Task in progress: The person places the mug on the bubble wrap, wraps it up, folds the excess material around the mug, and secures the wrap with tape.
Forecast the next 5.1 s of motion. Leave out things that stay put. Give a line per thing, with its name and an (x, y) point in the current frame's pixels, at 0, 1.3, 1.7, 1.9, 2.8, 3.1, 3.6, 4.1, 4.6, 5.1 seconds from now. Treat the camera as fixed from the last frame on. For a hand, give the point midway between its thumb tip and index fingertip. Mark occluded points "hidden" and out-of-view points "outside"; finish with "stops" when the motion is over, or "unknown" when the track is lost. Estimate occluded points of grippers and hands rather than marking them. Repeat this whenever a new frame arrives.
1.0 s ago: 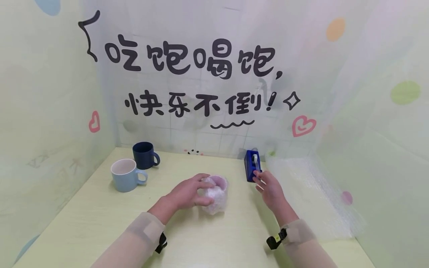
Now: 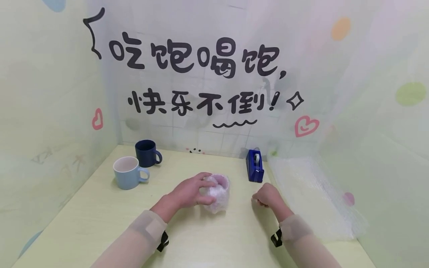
strip of clear tape: (255, 190) (254, 190) (254, 189) (254, 190) hidden hidden (218, 171) (219, 170) hidden hidden
right hand: (250, 197) (249, 175) (249, 176) (247, 179) (239, 170) (226, 171) (214, 160) (212, 160) (209, 169) (214, 166)

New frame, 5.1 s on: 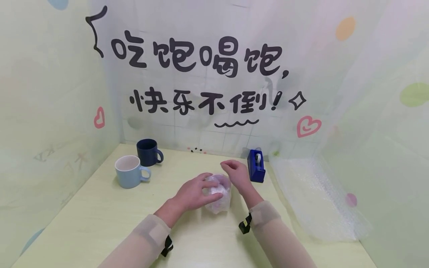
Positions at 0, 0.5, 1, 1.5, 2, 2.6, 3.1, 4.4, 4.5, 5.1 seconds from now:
pink mug in bubble wrap: (218, 194) (218, 194) (218, 194) (218, 194) (219, 190) (224, 191) (229, 183) (238, 158) stops
left hand: (214, 189) (214, 190) (214, 190) (206, 176) (204, 173) (209, 184) (213, 179) (225, 162) (224, 163) (205, 182)
right hand: (215, 166) (210, 175) (213, 170) (217, 189) (213, 202) (235, 193) (236, 186) (240, 160) (241, 161) (279, 192)

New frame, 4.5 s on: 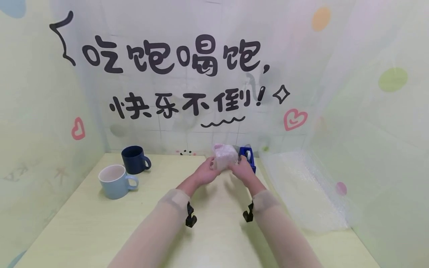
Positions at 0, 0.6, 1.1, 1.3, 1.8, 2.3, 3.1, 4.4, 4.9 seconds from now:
bubble wrap sheet: (306, 190) (306, 190) (306, 190) (306, 188) (288, 172) (241, 191) (206, 216) (205, 211) (205, 211)
left hand: (212, 164) (192, 185) (181, 195) (180, 196) (176, 194) (165, 175) (170, 215) (107, 176) (107, 180)
right hand: (230, 160) (268, 189) (284, 208) (286, 204) (277, 182) (232, 224) (232, 214) stops

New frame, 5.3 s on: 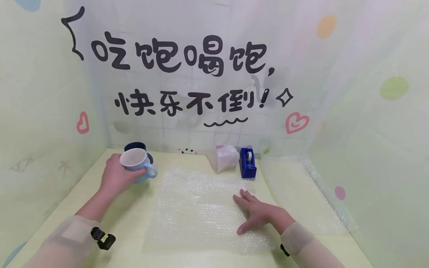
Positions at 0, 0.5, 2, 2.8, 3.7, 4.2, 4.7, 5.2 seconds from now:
light blue mug: (136, 165) (204, 174) (218, 194) stops
left hand: (132, 164) (197, 173) (212, 194) (211, 194) (183, 171) (164, 170) (200, 176) (200, 189)

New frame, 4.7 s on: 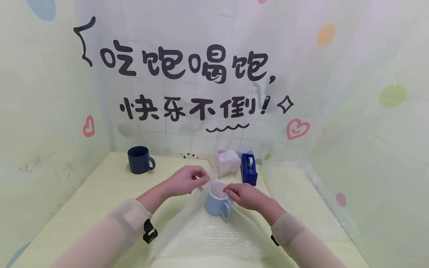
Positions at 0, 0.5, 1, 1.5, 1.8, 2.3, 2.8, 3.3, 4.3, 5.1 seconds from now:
bubble wrap sheet: (212, 217) (213, 217) (217, 220) (215, 221) (216, 220) (217, 221) (222, 217) (213, 203) (213, 197) (213, 199)
left hand: (202, 179) (201, 193) (204, 197) (202, 196) (204, 197) (204, 197) (203, 197) (205, 196) (204, 184) (203, 194)
right hand: (220, 192) (221, 193) (218, 193) (215, 189) (214, 189) (212, 193) (204, 255) (203, 204) (214, 192) (209, 201)

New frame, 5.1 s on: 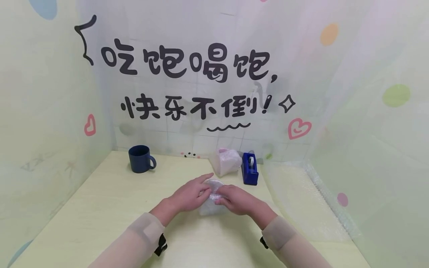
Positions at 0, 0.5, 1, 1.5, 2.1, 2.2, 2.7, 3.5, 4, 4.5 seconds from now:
bubble wrap sheet: (214, 199) (214, 198) (215, 198) (214, 206) (215, 208) (215, 209) (214, 198) stops
right hand: (210, 200) (210, 198) (217, 190) (213, 199) (218, 221) (215, 237) (211, 195) (213, 183) (211, 188) (207, 197)

